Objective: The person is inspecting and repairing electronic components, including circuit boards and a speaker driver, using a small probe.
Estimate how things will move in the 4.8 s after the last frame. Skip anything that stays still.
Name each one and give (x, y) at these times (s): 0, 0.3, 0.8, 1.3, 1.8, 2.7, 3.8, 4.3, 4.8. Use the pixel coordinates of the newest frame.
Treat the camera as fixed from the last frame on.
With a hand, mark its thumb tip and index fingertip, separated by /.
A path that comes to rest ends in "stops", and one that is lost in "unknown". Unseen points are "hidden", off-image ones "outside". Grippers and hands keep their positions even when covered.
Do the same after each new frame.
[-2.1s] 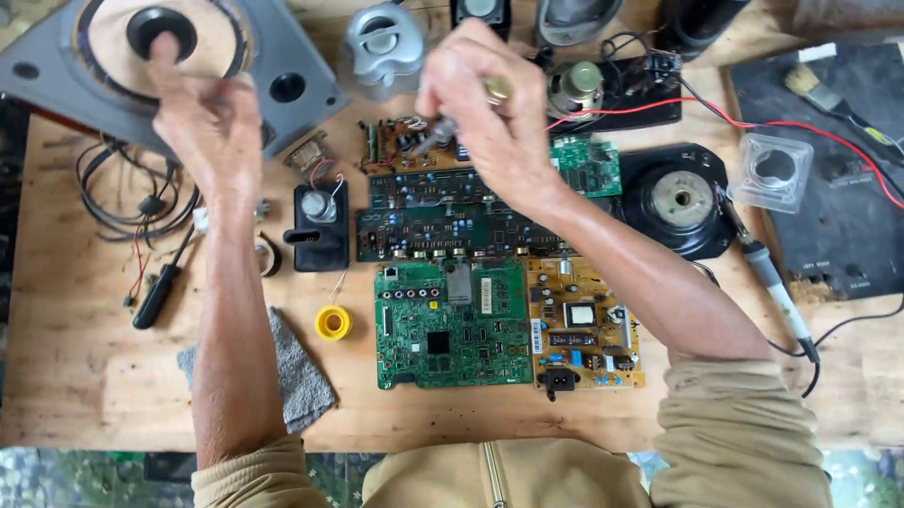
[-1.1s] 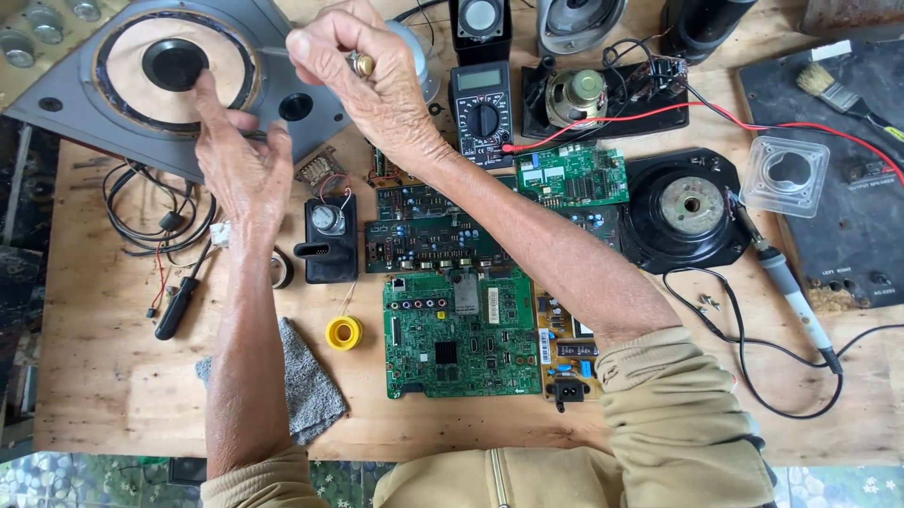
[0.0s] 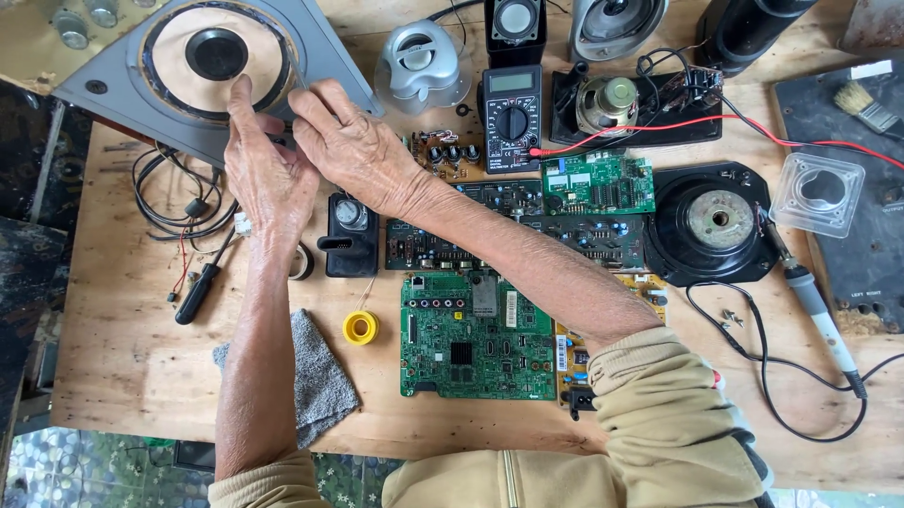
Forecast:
beige speaker cone with black dust cap: (218, 55) (235, 65) (240, 68) (225, 101) (242, 280) (267, 278) stops
clear tester screwdriver probe with brass cap: (294, 124) (303, 79) (318, 59) (352, 98) (459, 156) (413, 166) (391, 190) (370, 137) (338, 119)
left hand: (298, 146)/(239, 79) (291, 119)/(236, 70) (209, 80)/(205, 77) (169, 128)/(178, 134) (176, 289)/(178, 291) (213, 254)/(205, 246) (367, 256)/(329, 236) (367, 258)/(338, 239) (327, 249)/(308, 252)
right hand: (326, 122)/(310, 123) (305, 90)/(301, 88) (321, 71)/(310, 60) (353, 113)/(344, 107) (471, 151)/(464, 143) (410, 168)/(409, 162) (390, 194)/(393, 185) (368, 138)/(367, 128) (343, 114)/(340, 106)

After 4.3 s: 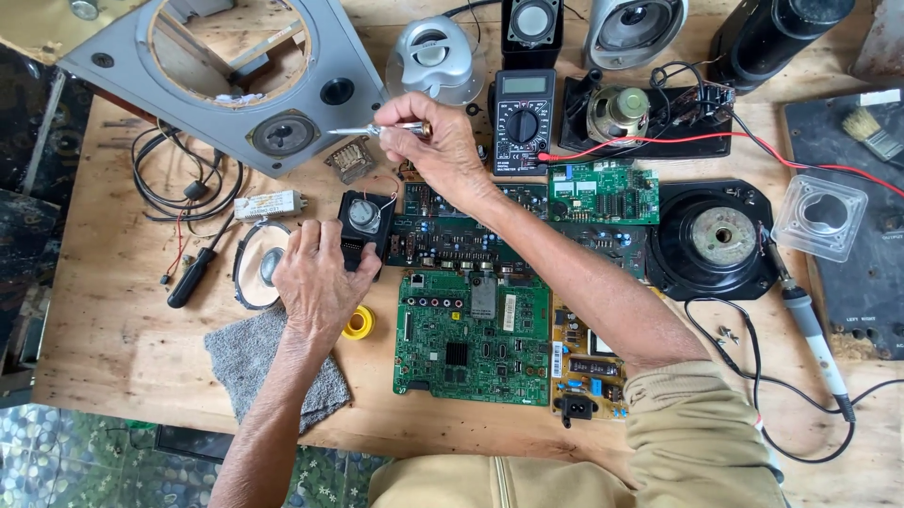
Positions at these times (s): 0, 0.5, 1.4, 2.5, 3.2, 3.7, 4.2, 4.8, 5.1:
clear tester screwdriver probe with brass cap: (379, 130) (347, 109) (409, 139) (687, 279) (693, 284) (676, 289) (662, 299) stops
left hand: (367, 252)/(339, 231) (327, 240)/(308, 242) (225, 263)/(225, 257) (261, 337)/(237, 313) (267, 332)/(249, 316) stops
right hand: (377, 130)/(377, 120) (353, 104)/(350, 96) (433, 127)/(427, 129) (709, 299)/(716, 299) (706, 302)/(715, 299) (684, 312)/(707, 312) (678, 317)/(688, 314) (678, 316)/(696, 320) (673, 315)/(687, 313)

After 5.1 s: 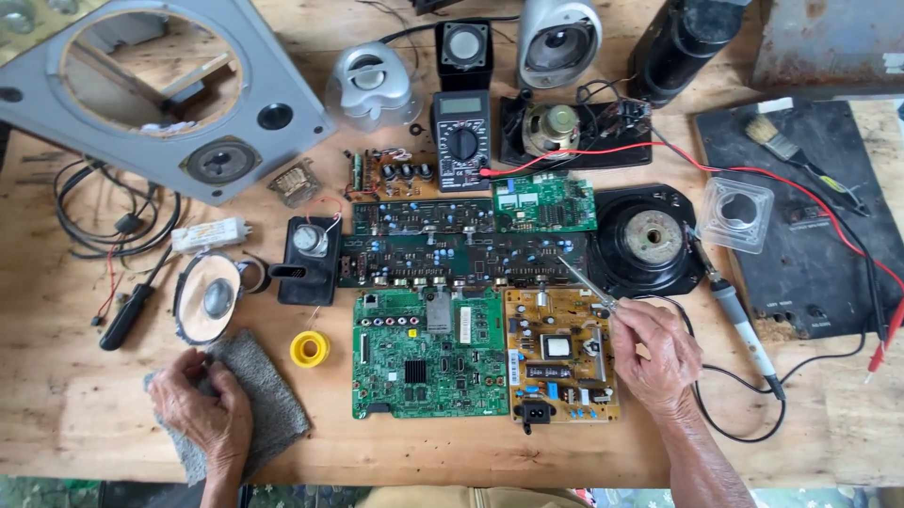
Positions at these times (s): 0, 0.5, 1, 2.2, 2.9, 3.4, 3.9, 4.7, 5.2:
clear tester screwdriver probe with brass cap: (599, 295) (605, 291) (586, 283) (595, 286) (588, 291) (591, 339) (622, 284) (596, 294) (600, 296)
left hand: (214, 368)/(198, 354) (209, 371)/(193, 359) (212, 366)/(199, 354) (373, 318)/(368, 300) (364, 274)/(360, 256) (364, 291)/(364, 278) (412, 310)/(420, 303) (489, 305)/(495, 298) (548, 308)/(530, 300)
right hand: (614, 314)/(626, 310) (620, 303)/(633, 301) (605, 298)/(614, 287) (609, 296)/(622, 288) (589, 310)/(602, 301) (597, 386)/(617, 373) (645, 271)/(643, 270) (610, 286)/(612, 288) (619, 287)/(625, 288)

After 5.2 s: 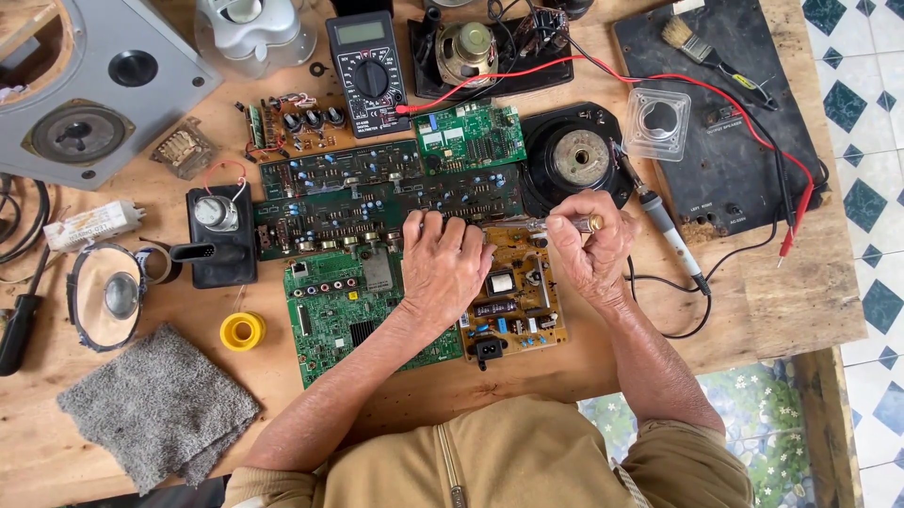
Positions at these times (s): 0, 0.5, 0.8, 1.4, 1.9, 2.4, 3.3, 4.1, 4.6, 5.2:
clear tester screwdriver probe with brass cap: (537, 224) (534, 221) (534, 220) (490, 263) (442, 237) (441, 252) (446, 252) (444, 269) (425, 250) (446, 263)
left hand: (490, 246)/(470, 241) (487, 245)/(470, 243) (477, 235)/(468, 228) (493, 244)/(491, 239) (456, 232)/(452, 224) (462, 246)/(458, 239) (461, 250)/(460, 243) (461, 259)/(461, 252) (442, 246)/(441, 241) (463, 257)/(461, 253)
right hand: (553, 212)/(560, 212) (545, 218)/(550, 216) (548, 214)/(553, 214) (522, 273)/(524, 231) (466, 241)/(496, 243) (465, 238)/(492, 243) (467, 237)/(493, 247) (466, 242)/(493, 237) (470, 235)/(494, 243) (473, 243)/(494, 247)

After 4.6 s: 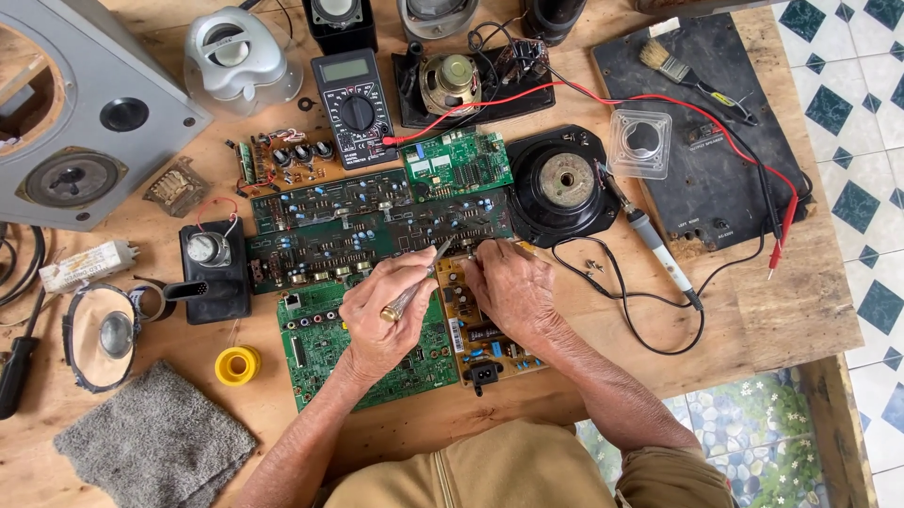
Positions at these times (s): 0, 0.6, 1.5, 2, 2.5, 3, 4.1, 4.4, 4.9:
clear tester screwdriver probe with brass cap: (417, 282) (439, 293) (429, 296) (306, 299) (340, 310) (413, 316) (395, 265) stops
left hand: (433, 278)/(433, 274) (456, 287)/(453, 283) (447, 286)/(447, 284) (325, 292)/(318, 288) (362, 298)/(351, 286) (427, 320)/(415, 300) (341, 275)/(348, 274) (342, 275)/(347, 277) (359, 289)/(347, 291)
right hand: (463, 261)/(487, 268) (466, 269)/(488, 272) (463, 265)/(486, 268) (462, 268)/(487, 272) (445, 275)/(453, 269) (404, 322)/(398, 302) (390, 268)/(394, 254) stops

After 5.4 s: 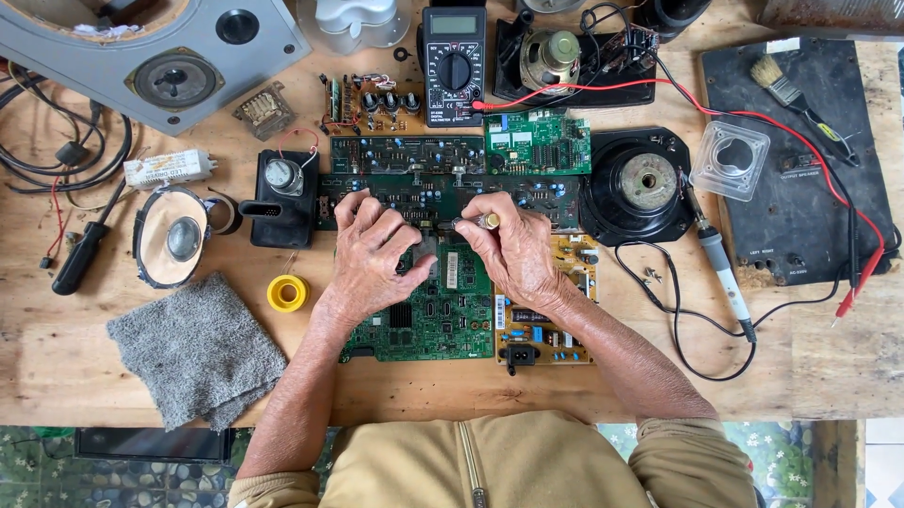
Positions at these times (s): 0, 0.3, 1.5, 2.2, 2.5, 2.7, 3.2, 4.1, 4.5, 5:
clear tester screwdriver probe with brass cap: (466, 223) (463, 224) (489, 217) (486, 220) (485, 219) (483, 220) (488, 226) (497, 240) (495, 242) (502, 238)
left hand: (428, 250)/(414, 244) (428, 246)/(413, 242) (451, 243)/(430, 242) stops
right hand: (466, 225)/(470, 215) (464, 224)/(469, 214) (492, 209)/(496, 207) (490, 216)/(495, 211) (488, 213)/(496, 210) (486, 215)/(493, 211) (495, 222)/(499, 220) (507, 237)/(514, 243) (500, 239)/(508, 243) (503, 241)/(505, 229)

